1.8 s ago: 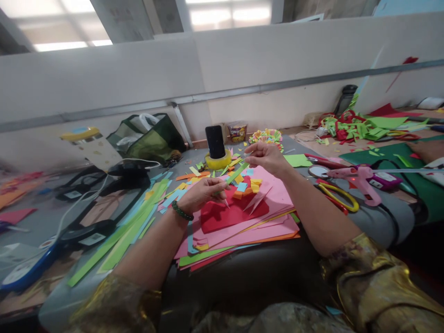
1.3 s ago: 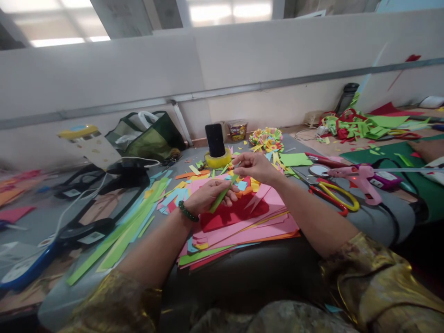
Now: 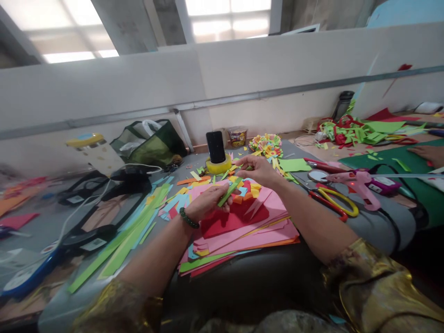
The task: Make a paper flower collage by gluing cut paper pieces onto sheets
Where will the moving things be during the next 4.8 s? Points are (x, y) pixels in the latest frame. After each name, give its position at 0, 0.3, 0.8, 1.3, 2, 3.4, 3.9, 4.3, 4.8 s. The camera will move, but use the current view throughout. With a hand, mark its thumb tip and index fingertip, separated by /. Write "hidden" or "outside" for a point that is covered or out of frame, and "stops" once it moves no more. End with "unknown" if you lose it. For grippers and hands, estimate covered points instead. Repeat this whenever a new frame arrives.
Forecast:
green paper strip: (230, 191) (229, 194) (231, 190) (237, 181) (227, 198) (235, 183) (233, 185) (231, 192) (234, 193)
left hand: (236, 182)/(238, 197) (238, 188)/(237, 196) (235, 184)/(239, 196) (238, 192)/(235, 197) (239, 188)/(236, 198) (237, 190)/(236, 196) (237, 190)/(232, 198) (241, 196)/(231, 208) (245, 198)/(231, 209)
right hand: (234, 175)/(235, 167) (234, 176)/(234, 168) (239, 172)/(240, 163) (241, 170)/(242, 161) (232, 180)/(233, 172) (238, 178)/(238, 170) (237, 180)/(239, 172) (234, 194)/(230, 188) (237, 194)/(236, 190)

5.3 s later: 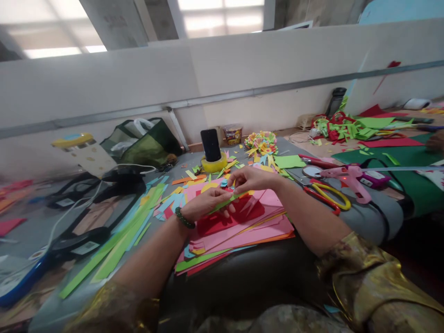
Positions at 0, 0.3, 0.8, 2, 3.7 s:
green paper strip: (225, 203) (224, 201) (221, 199) (219, 216) (196, 174)
left hand: (238, 195)/(232, 207) (238, 196)/(233, 207) (235, 193)/(231, 203) (226, 188)/(220, 192) (222, 178)/(217, 183)
right hand: (234, 197)/(230, 190) (237, 192)/(235, 183) (235, 186)/(233, 177) (235, 193)/(222, 183) (323, 204)/(314, 186)

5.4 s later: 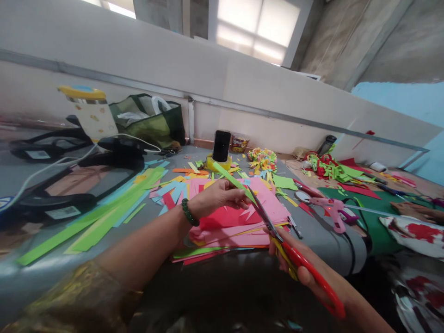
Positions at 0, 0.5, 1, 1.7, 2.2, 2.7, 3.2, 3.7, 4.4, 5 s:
green paper strip: (232, 179) (232, 180) (233, 182) (234, 183) (233, 183) (233, 176) (236, 176) (240, 180) (244, 196) (237, 194)
scissors with red and yellow handles: (281, 242) (279, 241) (279, 243) (281, 245) (283, 243) (312, 222) (302, 216) (322, 213) stops
left hand: (250, 193)/(248, 202) (255, 197)/(250, 204) (252, 199)/(250, 205) (252, 197)/(248, 204) (252, 197)/(247, 203) (248, 197)/(240, 194) (252, 195)/(240, 192) (252, 198)/(238, 201) (253, 208)/(239, 217) (249, 188)/(243, 197)
right hand: (301, 270)/(261, 233) (295, 271)/(260, 239) (298, 272)/(263, 253) (299, 277)/(266, 255) (283, 252)/(263, 237) (308, 219)/(305, 214) (297, 208)/(294, 208) (239, 182)/(237, 180) (246, 182)/(240, 170) (240, 187)/(236, 175)

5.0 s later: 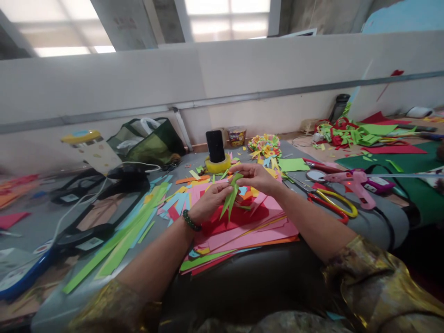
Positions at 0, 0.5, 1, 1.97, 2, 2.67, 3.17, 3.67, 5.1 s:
green paper strip: (232, 194) (238, 185) (232, 197) (220, 176) (220, 177) (242, 197) (233, 203) (232, 208) (232, 208)
small green paper offcut: (244, 207) (244, 207) (244, 207) (247, 198) (251, 194) hidden hidden hidden hidden
left hand: (240, 186)/(240, 196) (235, 200)/(234, 200) (241, 190)/(236, 196) (225, 179)/(219, 183) (225, 180)/(220, 184) (250, 198)/(237, 205) (236, 201)/(232, 206) (232, 210)/(237, 206) (224, 182)/(216, 194)
right hand: (234, 185)/(229, 174) (241, 168)/(243, 160) (233, 180)/(234, 170) (250, 199)/(254, 202) (252, 196)/(257, 199) (383, 313)/(383, 317) (265, 193)/(274, 197) (250, 187)/(259, 188) (260, 197)/(260, 190)

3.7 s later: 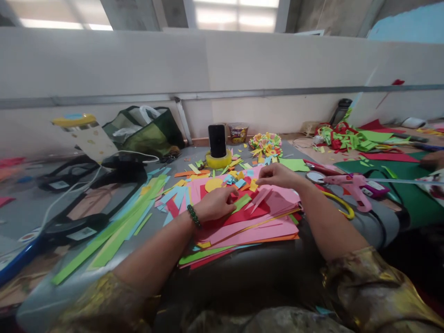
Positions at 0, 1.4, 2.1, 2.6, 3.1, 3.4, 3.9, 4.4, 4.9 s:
pale yellow paper strip: hidden hidden hidden (191, 152) (236, 170) (237, 175) (233, 184) (237, 179) (239, 180)
left hand: (232, 206)/(237, 202) (226, 177)/(217, 190) unknown
right hand: (252, 184)/(260, 185) (262, 194)/(261, 187) (263, 162)/(264, 165) (262, 163)/(265, 166) (232, 168)/(239, 171) (239, 178)/(240, 176) (237, 179)/(243, 177) (234, 179)/(242, 173) (235, 178)/(239, 165)

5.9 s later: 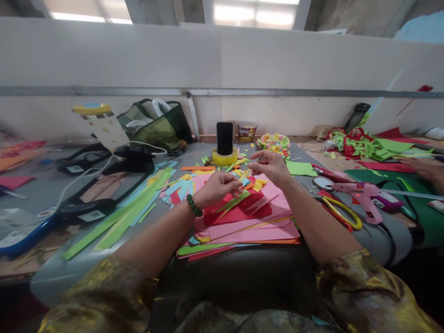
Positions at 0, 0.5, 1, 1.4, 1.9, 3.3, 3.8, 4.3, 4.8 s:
scissors with red and yellow handles: (330, 203) (330, 203) (330, 203) (330, 203) (330, 203) (330, 239) (300, 247) (298, 245) (299, 243)
pale yellow paper strip: (244, 175) (246, 172) (246, 174) (233, 183) (244, 180) (237, 185) (240, 188) stops
left hand: (246, 184)/(240, 193) (245, 184)/(240, 192) (249, 183)/(240, 192) (245, 173)/(241, 185) (248, 182)/(242, 186) (249, 191)/(241, 186) stops
right hand: (244, 166)/(249, 160) (243, 172)/(245, 160) (252, 165)/(253, 154) (244, 174)/(247, 170) (246, 177)/(249, 171) (360, 274)/(305, 225) (319, 276)/(279, 235) (317, 277)/(280, 242) (310, 269)/(284, 241)

